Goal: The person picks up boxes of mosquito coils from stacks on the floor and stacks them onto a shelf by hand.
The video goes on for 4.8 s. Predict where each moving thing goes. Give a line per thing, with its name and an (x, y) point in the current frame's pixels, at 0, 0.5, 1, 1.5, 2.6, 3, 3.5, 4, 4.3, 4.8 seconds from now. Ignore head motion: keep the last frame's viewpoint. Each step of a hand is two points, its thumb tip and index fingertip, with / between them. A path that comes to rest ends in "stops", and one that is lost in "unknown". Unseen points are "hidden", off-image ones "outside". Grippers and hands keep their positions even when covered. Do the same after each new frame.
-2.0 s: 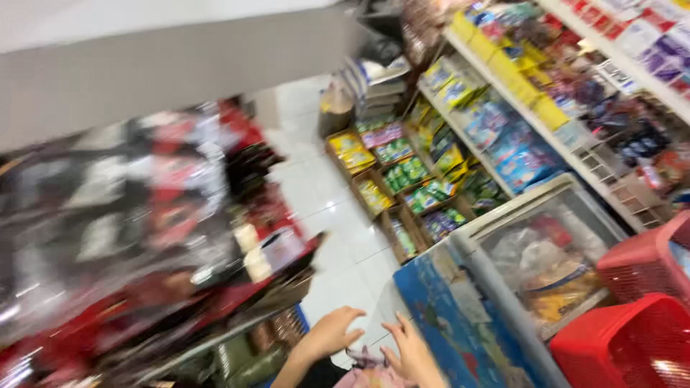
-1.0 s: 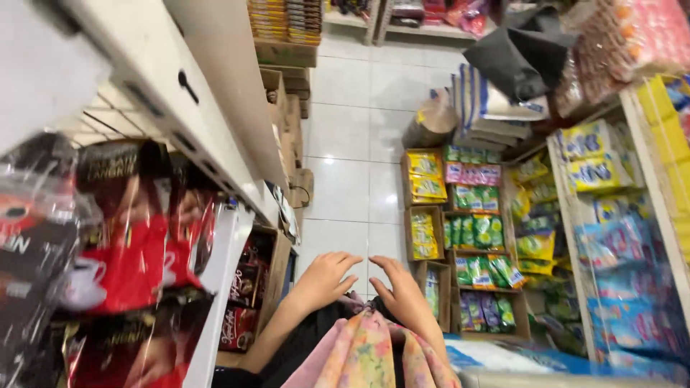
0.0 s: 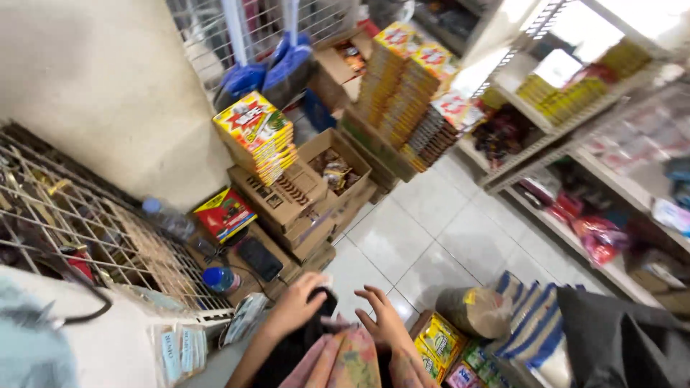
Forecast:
silver VAPE mosquito coil boxes: (455, 111) (455, 111) (455, 111) (455, 111) (438, 96) (449, 88) (468, 109) (501, 109) (495, 117) (540, 119)
left hand: (324, 295)/(326, 278) (308, 211)/(300, 196) (351, 204)/(346, 193) (445, 188)/(441, 179) (423, 146)/(415, 139) (442, 142)/(438, 132) (434, 148)/(429, 152) (460, 148)/(455, 143) (455, 148)/(455, 147) (498, 143)/(496, 146)
right hand: (358, 313)/(357, 293) (355, 235)/(347, 220) (387, 200)/(382, 188) (469, 185)/(467, 176) (436, 126)/(444, 110) (449, 119)/(454, 108) (473, 132)/(466, 129) (475, 143)/(486, 124) (473, 143)/(488, 125) (518, 140)/(529, 125)

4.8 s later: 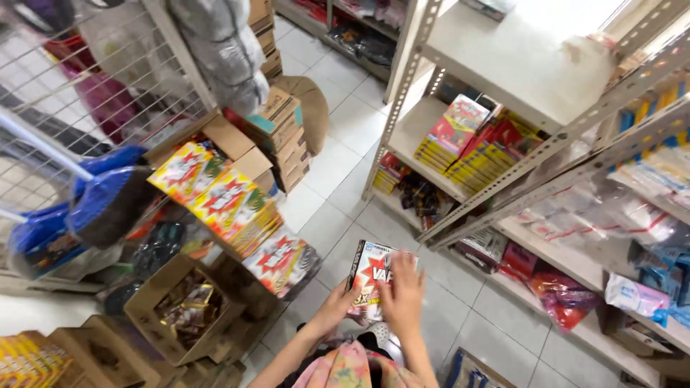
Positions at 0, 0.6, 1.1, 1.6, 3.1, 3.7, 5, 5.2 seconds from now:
silver VAPE mosquito coil boxes: (379, 280) (467, 204) (476, 105) outside outside outside hidden hidden
silver VAPE mosquito coil boxes: (280, 262) (280, 262) (280, 262) (280, 262) (280, 262) (280, 262) (280, 262) (307, 266)
left hand: (360, 282)/(368, 275) (431, 231)/(420, 208) (434, 140)/(430, 126) (472, 12)/outside (454, 27)/(457, 1) (395, 133)/(395, 125) (338, 333)/(328, 327) (311, 306)/(298, 302)
right hand: (382, 281)/(395, 255) (445, 259)/(463, 224) (459, 171)/(476, 147) (492, 18)/outside (471, 15)/outside (426, 35)/(426, 19) (342, 253)/(332, 237) (323, 242)/(318, 220)

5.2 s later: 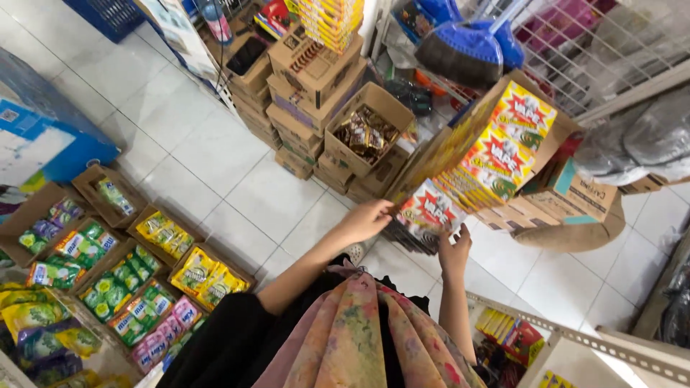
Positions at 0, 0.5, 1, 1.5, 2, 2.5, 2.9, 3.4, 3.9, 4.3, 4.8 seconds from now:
silver VAPE mosquito coil boxes: (429, 213) (432, 208) (417, 164) (359, 94) (345, 91) (342, 99) (354, 111) (368, 294) outside outside outside
left hand: (389, 219)/(391, 207) (416, 208)/(412, 202) (395, 160)/(400, 152) (342, 107)/(354, 100) (337, 100)/(352, 104) (332, 106)/(349, 110) (346, 108)/(361, 113) (366, 262)/(378, 268) outside outside outside
right hand: (443, 230)/(464, 225) (447, 216)/(471, 215) (430, 189)/(443, 193) (361, 121)/(391, 115) (343, 107)/(376, 99) (309, 98)/(341, 84) (367, 138)/(400, 141) (353, 314)/(353, 303) outside outside outside

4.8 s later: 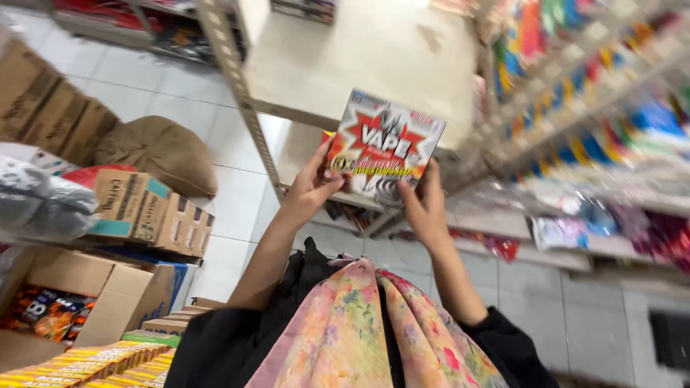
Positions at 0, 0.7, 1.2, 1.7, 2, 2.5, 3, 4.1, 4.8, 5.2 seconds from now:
silver VAPE mosquito coil boxes: (384, 148) outside outside outside outside hidden hidden hidden hidden hidden
silver VAPE mosquito coil boxes: (176, 387) (176, 387) (176, 387) (176, 387) (176, 387) (176, 387) (176, 387) outside (238, 380) (239, 381)
left hand: (342, 180)/(333, 133) (306, 37)/outside (305, 46)/(291, 12) (303, 50)/(286, 8) (280, 63)/(269, 31) (305, 303)/(297, 300) outside outside outside outside
right hand: (401, 180)/(417, 149) (343, 5)/outside (330, 20)/(340, 8) (321, 15)/outside (288, 35)/(297, 7) (259, 156)/(249, 145) (269, 380)/(256, 383) outside/(206, 355) (255, 381)/(248, 351) (258, 383)/(248, 351)

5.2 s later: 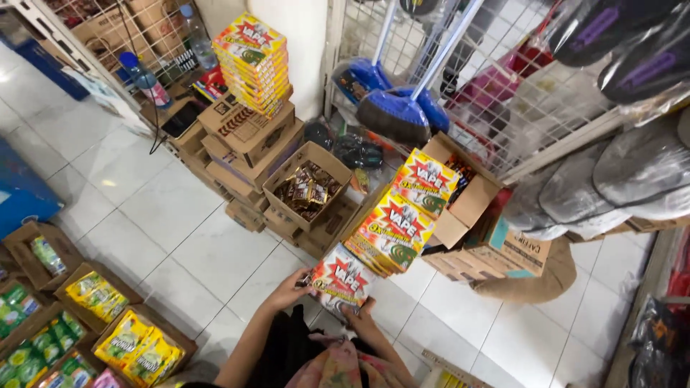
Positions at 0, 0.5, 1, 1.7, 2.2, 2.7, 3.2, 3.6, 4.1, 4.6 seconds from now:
silver VAPE mosquito coil boxes: (341, 280) (362, 254) (342, 241) (208, 371) (244, 325) (309, 298) (327, 325) outside outside outside
left hand: (316, 286)/(316, 265) (332, 274)/(344, 231) (313, 265)/(328, 253) (238, 327)/(253, 325) (243, 300)/(262, 300) (298, 293)/(326, 280) (314, 317)/(337, 311) (392, 377)/(411, 370) outside outside
right hand: (340, 303)/(361, 294) (366, 276)/(382, 265) (343, 276)/(374, 278) (217, 380)/(232, 381) (231, 349)/(250, 351) (309, 312)/(334, 329) (327, 348)/(344, 365) outside outside outside

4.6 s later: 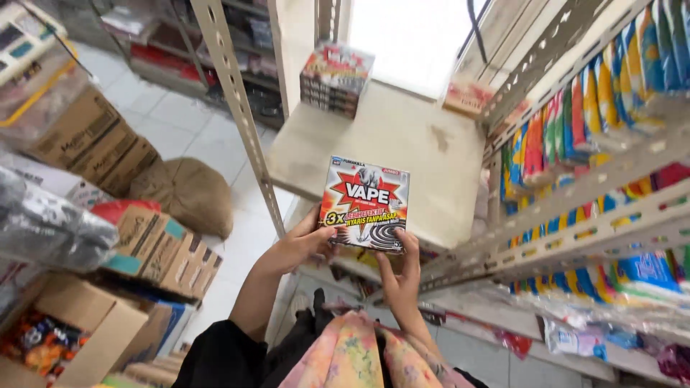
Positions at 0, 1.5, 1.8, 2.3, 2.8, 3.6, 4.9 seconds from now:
silver VAPE mosquito coil boxes: (365, 204) (342, 58) (348, 78) hidden hidden hidden hidden
left hand: (331, 224)/(336, 200) (320, 115)/(315, 78) (299, 225)/(292, 204) outside outside outside outside
right hand: (379, 250)/(398, 226) (353, 86)/(373, 76) (312, 97)/(348, 77) outside outside outside outside

